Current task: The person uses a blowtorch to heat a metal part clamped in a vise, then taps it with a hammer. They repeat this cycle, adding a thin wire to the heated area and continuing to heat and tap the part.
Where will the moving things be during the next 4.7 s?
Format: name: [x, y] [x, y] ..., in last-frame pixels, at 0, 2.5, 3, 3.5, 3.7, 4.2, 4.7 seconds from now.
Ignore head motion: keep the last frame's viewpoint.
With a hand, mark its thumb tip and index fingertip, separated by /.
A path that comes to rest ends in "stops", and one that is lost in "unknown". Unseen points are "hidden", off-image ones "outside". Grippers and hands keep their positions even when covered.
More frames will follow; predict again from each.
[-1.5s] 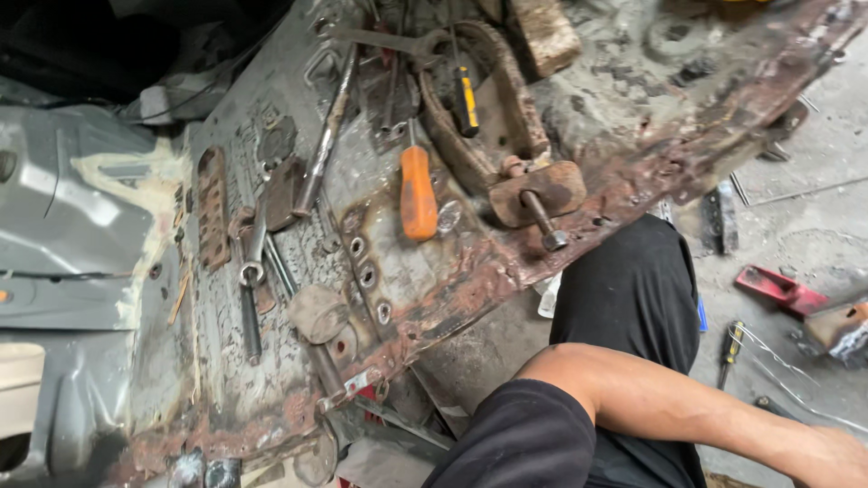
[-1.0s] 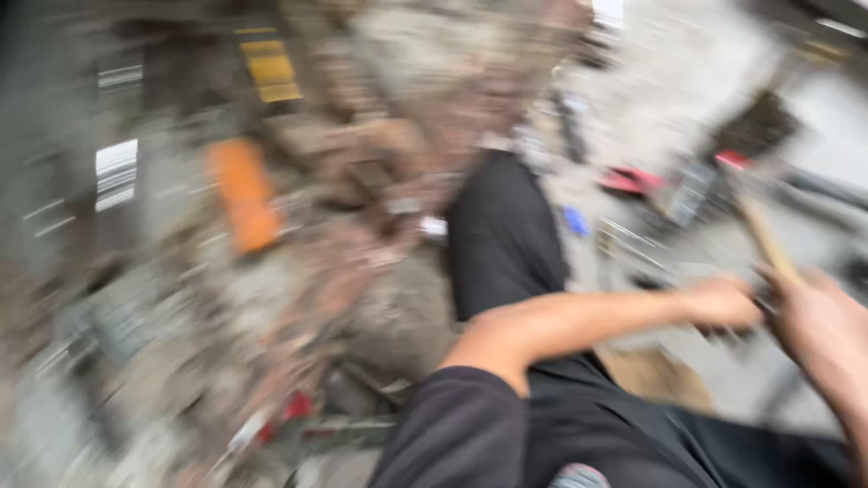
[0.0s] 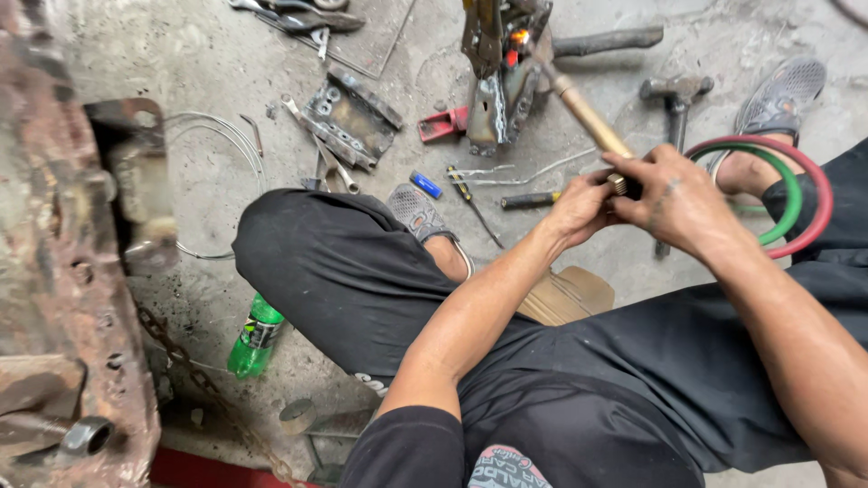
brass gas torch with red and green hoses: [594, 122] hidden hidden hidden [636, 115] stops
small yellow-handled hammer: hidden hidden hidden hidden [649, 29] [687, 146] [564, 144]
steel pry bar with curved tip: hidden outside outside hidden hidden [542, 168] [535, 149]
left hand: [619, 186]/[634, 176] outside outside outside outside [544, 169]/[551, 178] [540, 155]/[551, 162]

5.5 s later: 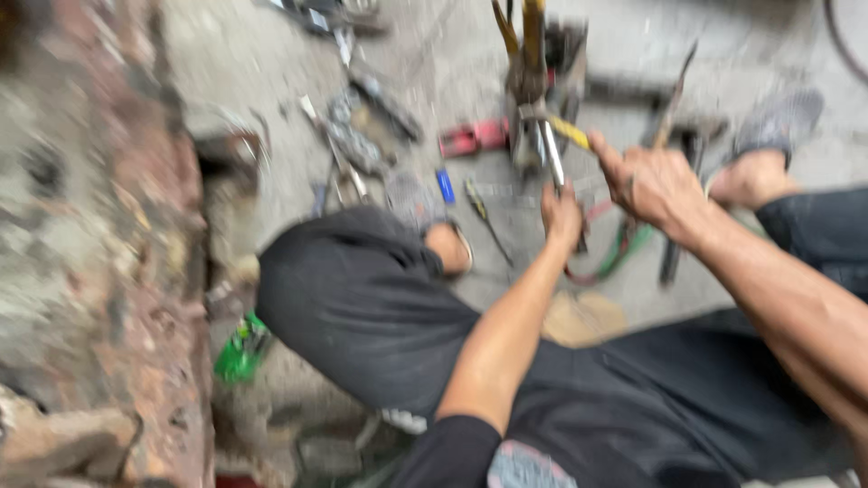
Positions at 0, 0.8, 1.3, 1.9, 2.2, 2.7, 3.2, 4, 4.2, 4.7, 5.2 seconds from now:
small yellow-handled hammer: [575, 136] [541, 161] [541, 149] [535, 164] [546, 151] [543, 160] [579, 131] [574, 140] [581, 145] [535, 184] [551, 157]
steel pry bar with curved tip: [556, 168] [558, 151] [560, 157] [560, 154] [560, 149] [559, 151] [562, 166] [563, 160] [558, 167] [562, 158] [563, 150]
right hand: [606, 165]/[589, 125] [596, 190]/[566, 155] [587, 185]/[555, 148] [584, 201]/[549, 162] [603, 185]/[566, 147] [589, 200]/[563, 160] [623, 177]/[592, 134] [606, 184]/[576, 143] [627, 187]/[602, 143] [587, 205]/[558, 171] [594, 199]/[569, 155]

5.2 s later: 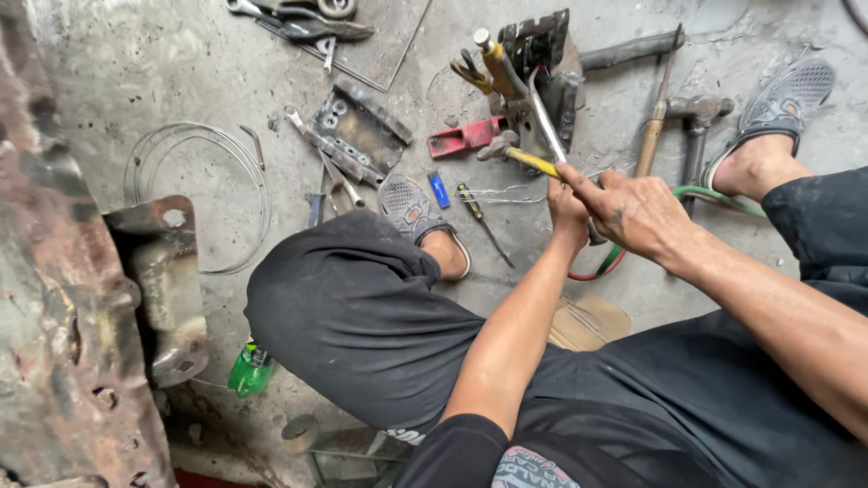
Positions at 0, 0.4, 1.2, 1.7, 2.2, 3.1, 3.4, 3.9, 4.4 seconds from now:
small yellow-handled hammer: [541, 164] [552, 151] [570, 138] [529, 173] [580, 153] [585, 134] [560, 162] [532, 175] [590, 148]
left hand: [570, 165]/[576, 171] [563, 167]/[573, 172] [573, 157]/[576, 168] [571, 161]/[577, 164] [576, 172]/[580, 180] [576, 181]/[574, 184] [573, 173]/[575, 180] [568, 166]/[574, 167] [569, 182]/[567, 188]
right hand: [589, 205]/[559, 161] [609, 181]/[567, 148] [602, 181]/[577, 140] [585, 212]/[553, 175] [625, 187]/[599, 145] [624, 172]/[602, 129] [605, 202]/[581, 159] [583, 216]/[554, 175] [631, 184]/[614, 145]

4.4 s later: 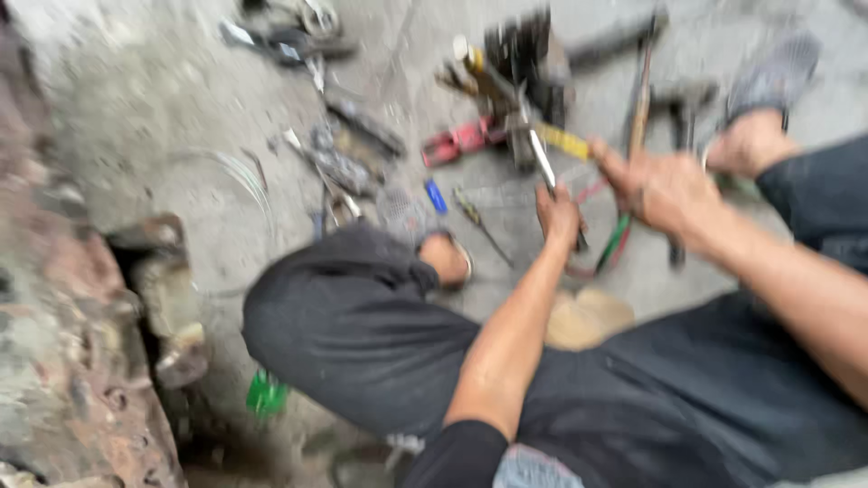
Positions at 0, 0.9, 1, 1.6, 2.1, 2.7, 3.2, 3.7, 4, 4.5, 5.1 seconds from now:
small yellow-handled hammer: [571, 144] [560, 152] [549, 160] [541, 160] [525, 177] [551, 168] [573, 131] [517, 172] [574, 137] [563, 162] [504, 184]
steel pry bar with curved tip: [545, 165] [546, 174] [545, 159] [547, 159] [548, 157] [555, 149] [556, 159] [558, 147] [560, 161] [555, 155] [556, 151]
left hand: [558, 179]/[557, 186] [559, 179]/[558, 188] [560, 174]/[561, 183] [562, 184]/[560, 184] [562, 164]/[561, 171] [575, 150]/[578, 158] [578, 153]/[571, 157] [565, 155]/[572, 162] [576, 177]/[571, 184] [569, 173]/[569, 180] [557, 165]/[566, 169]
right hand: [616, 176]/[594, 139] [606, 179]/[579, 142] [601, 194]/[570, 157] [587, 193]/[555, 157] [577, 214]/[547, 175] [605, 192]/[577, 149] [610, 171]/[580, 133] [585, 205]/[555, 168] [616, 181]/[587, 139] [615, 188]/[586, 158] [575, 208]/[547, 174]

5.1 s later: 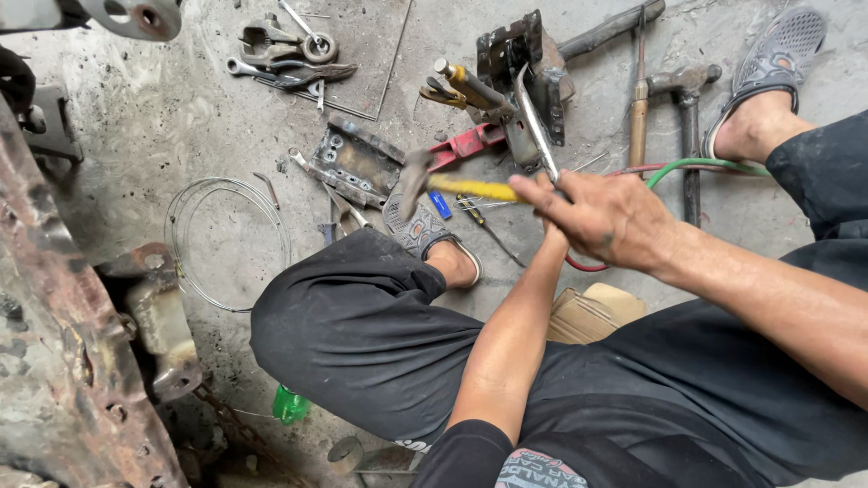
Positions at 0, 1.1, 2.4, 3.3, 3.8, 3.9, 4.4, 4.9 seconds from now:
brass gas torch with red and green hoses: [637, 131] [637, 131] [637, 131] [634, 133] [676, 114] [701, 86] [698, 84] [635, 121]
small yellow-handled hammer: [488, 190] [571, 142] [615, 109] [581, 141] stops
steel pry bar with curved tip: [547, 152] [542, 166] [549, 220] [544, 253] [557, 241] stops
left hand: [551, 165]/[561, 168] [558, 176]/[554, 183] [548, 243]/[534, 233] [528, 279]/[525, 267] [546, 221]/[543, 222] [561, 191]/[559, 194] [701, 108]/[694, 79] [642, 156]/[650, 134]
right hand: [561, 208]/[528, 178] [608, 164]/[588, 136] [608, 149]/[609, 125] [620, 163]/[639, 152] [653, 142]/[673, 130] [675, 124]/[685, 107] [681, 154]/[671, 111] [646, 175]/[636, 142]

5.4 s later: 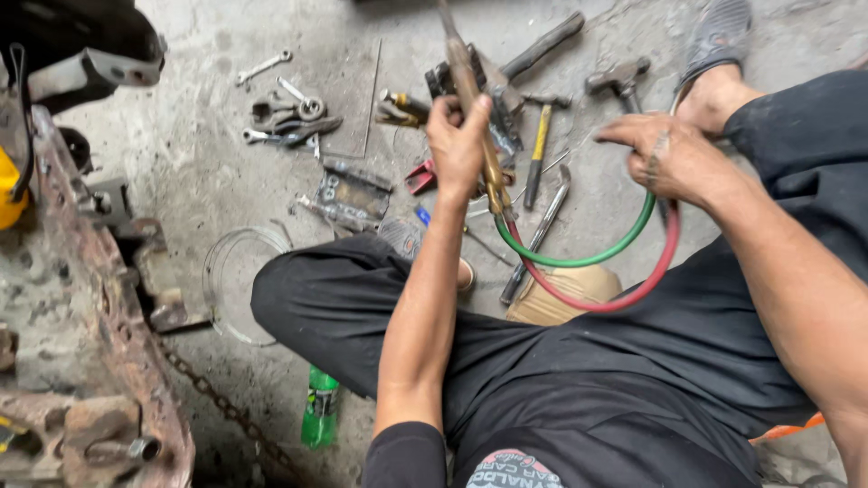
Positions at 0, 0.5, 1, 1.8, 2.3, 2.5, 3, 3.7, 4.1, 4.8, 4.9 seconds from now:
brass gas torch with red and green hoses: [469, 95] [428, 98] [392, 91] [586, 42] [570, 12] [579, 9] [646, 18] [729, 106] [713, 154] [529, 109] [510, 99]
welded metal bracket with locking pliers clamped on: [448, 98] [448, 98] [448, 98] [448, 98] [463, 110] [460, 107] [449, 100] [443, 108] stops
left hand: [485, 99]/[473, 104] [406, 72]/[405, 69] [375, 71]/[378, 77] [373, 91]/[350, 94] [398, 55]/[380, 75] [407, 23]/[381, 40] [414, 19]/[385, 27] [408, 100]/[397, 97] [489, 234]/[489, 231] [434, 215]/[423, 208] [446, 211]/[436, 201]
right hand: [625, 162]/[604, 133] [556, 181]/[557, 118] [617, 200]/[621, 193] [659, 136]/[655, 108] [636, 110]/[632, 101] [645, 116]/[640, 103] [688, 133]/[682, 117] [688, 127]/[674, 93] [677, 192]/[646, 168] [577, 161]/[558, 119] [552, 146]/[529, 108]

